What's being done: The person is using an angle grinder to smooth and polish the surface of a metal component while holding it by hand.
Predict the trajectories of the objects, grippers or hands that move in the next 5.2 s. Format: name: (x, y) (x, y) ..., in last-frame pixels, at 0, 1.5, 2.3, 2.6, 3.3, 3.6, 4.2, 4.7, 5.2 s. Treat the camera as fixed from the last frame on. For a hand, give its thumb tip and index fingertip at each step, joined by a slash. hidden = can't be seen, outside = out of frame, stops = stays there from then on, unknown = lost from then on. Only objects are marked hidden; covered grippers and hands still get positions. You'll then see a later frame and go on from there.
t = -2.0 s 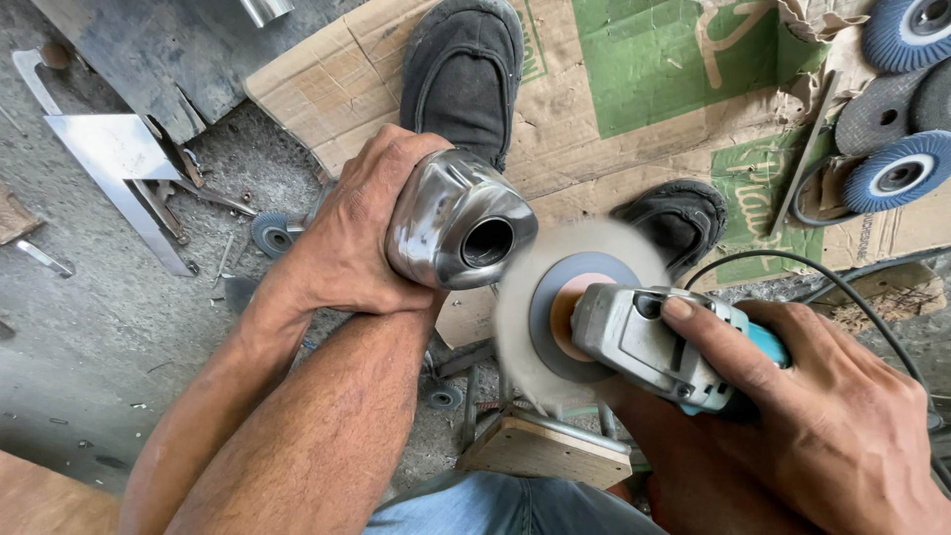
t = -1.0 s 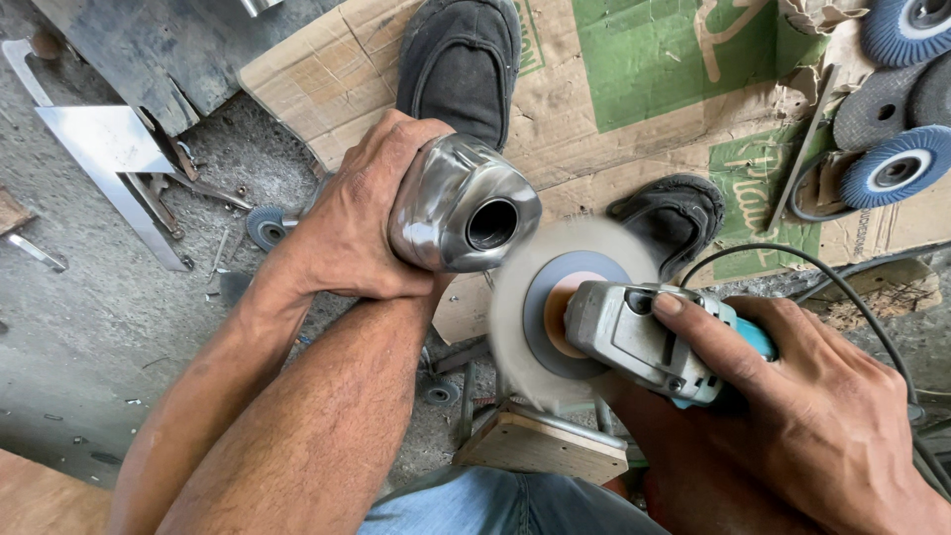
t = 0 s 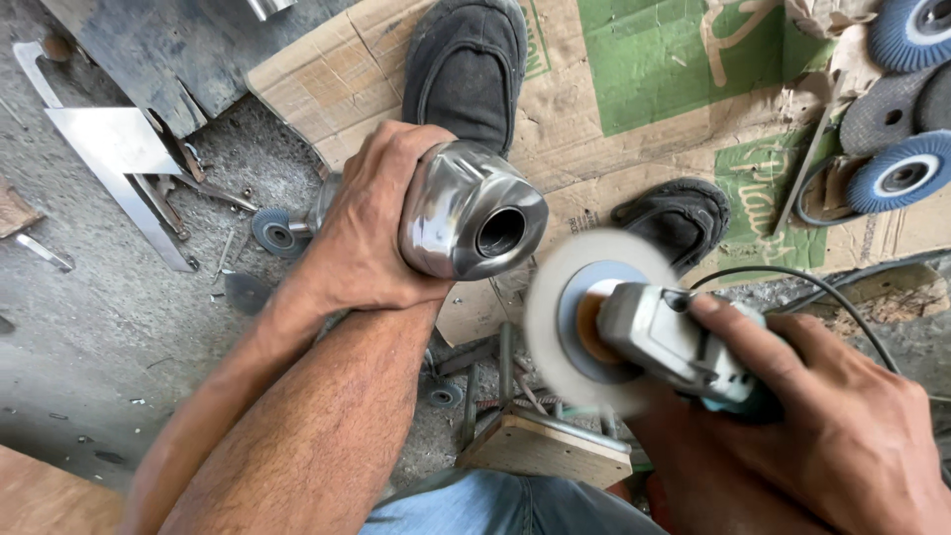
shiny steel exhaust muffler: (468, 211) (463, 211) (465, 212) (469, 190) stops
grey and teal angle grinder with disc: (672, 339) (661, 308) (660, 322) (669, 341) (666, 306) (663, 303) (675, 282) (679, 279) (665, 322)
left hand: (468, 276)/(443, 140) (463, 284)/(446, 138) (454, 284)/(448, 142) (421, 265)/(477, 140) stops
right hand: (632, 398)/(692, 293) (634, 426)/(695, 269) (686, 393)/(697, 283) (668, 438)/(704, 295) (683, 370)/(714, 267) (690, 367)/(707, 261) (696, 355)/(716, 235) (701, 356)/(723, 230) (691, 392)/(707, 281)

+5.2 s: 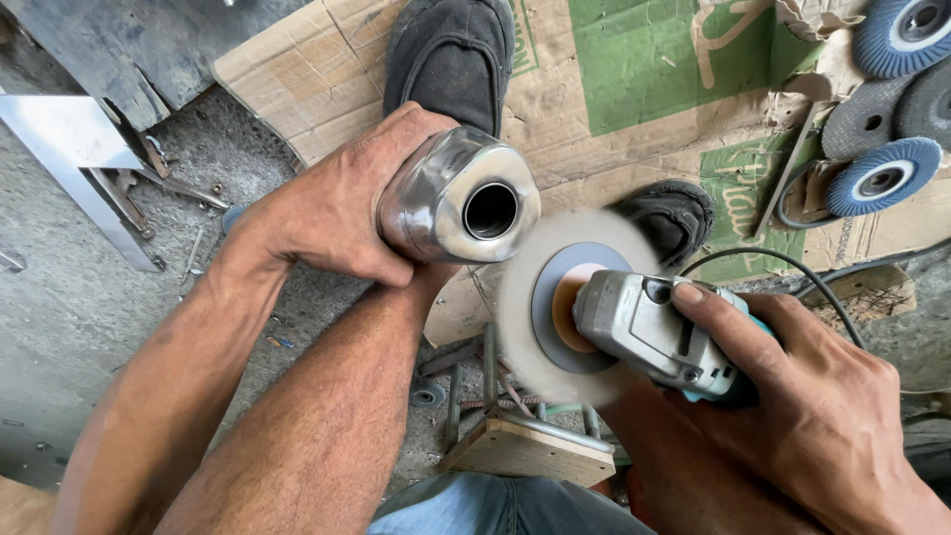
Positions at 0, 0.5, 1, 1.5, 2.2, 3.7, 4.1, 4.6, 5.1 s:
shiny steel exhaust muffler: (456, 196) (455, 198) (453, 195) (436, 238) stops
grey and teal angle grinder with disc: (652, 330) (670, 269) (675, 314) (672, 362) (663, 336) (639, 390) (643, 371) (654, 352) (665, 316)
left hand: (404, 273)/(464, 145) (407, 270)/(467, 148) (392, 271)/(462, 152) (344, 257)/(447, 235) (346, 257)/(438, 233) (375, 302)/(459, 177) (381, 298)/(462, 181) (382, 297)/(462, 181) (378, 295)/(464, 191)
right hand: (677, 400)/(695, 291) (682, 343)/(713, 217) (699, 385)/(719, 269) (712, 427)/(725, 314) (687, 408)/(698, 288) (640, 467)/(664, 349) (630, 454)/(668, 330) (687, 408)/(690, 317) (720, 392)/(706, 275)

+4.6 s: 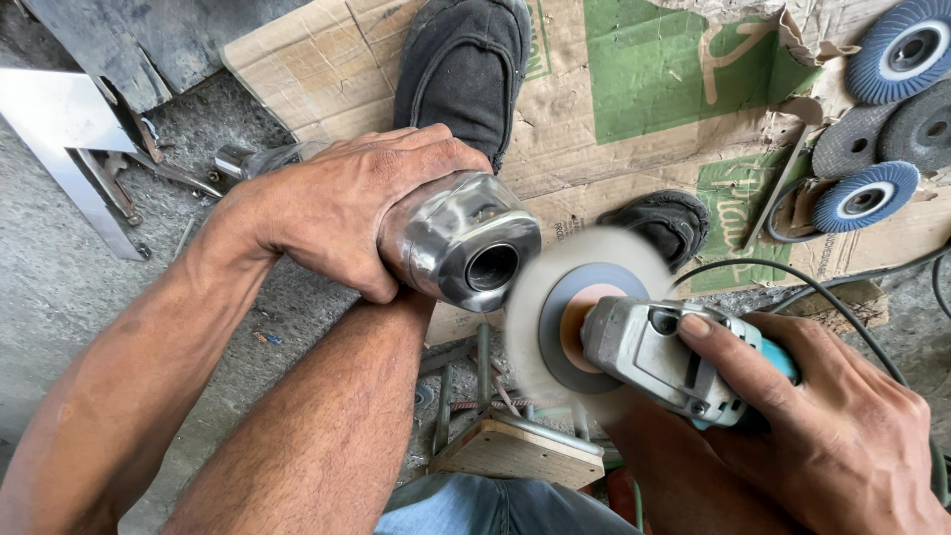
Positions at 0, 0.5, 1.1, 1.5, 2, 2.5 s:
shiny steel exhaust muffler: (453, 238) (454, 236) (456, 236) (452, 230) (450, 230) (466, 211)
grey and teal angle grinder with disc: (666, 355) (676, 321) (681, 317) (637, 343) (625, 349) (720, 305)
left hand: (400, 292)/(487, 180) (396, 290)/(489, 189) (394, 290)/(492, 186) (392, 287)/(491, 190) (392, 288)/(491, 187) (428, 282)/(488, 152)
right hand: (694, 411)/(705, 322) (725, 396)/(720, 282) (699, 389)/(726, 274) (598, 392)/(666, 287) (602, 410)/(657, 298) (709, 398)/(786, 266)

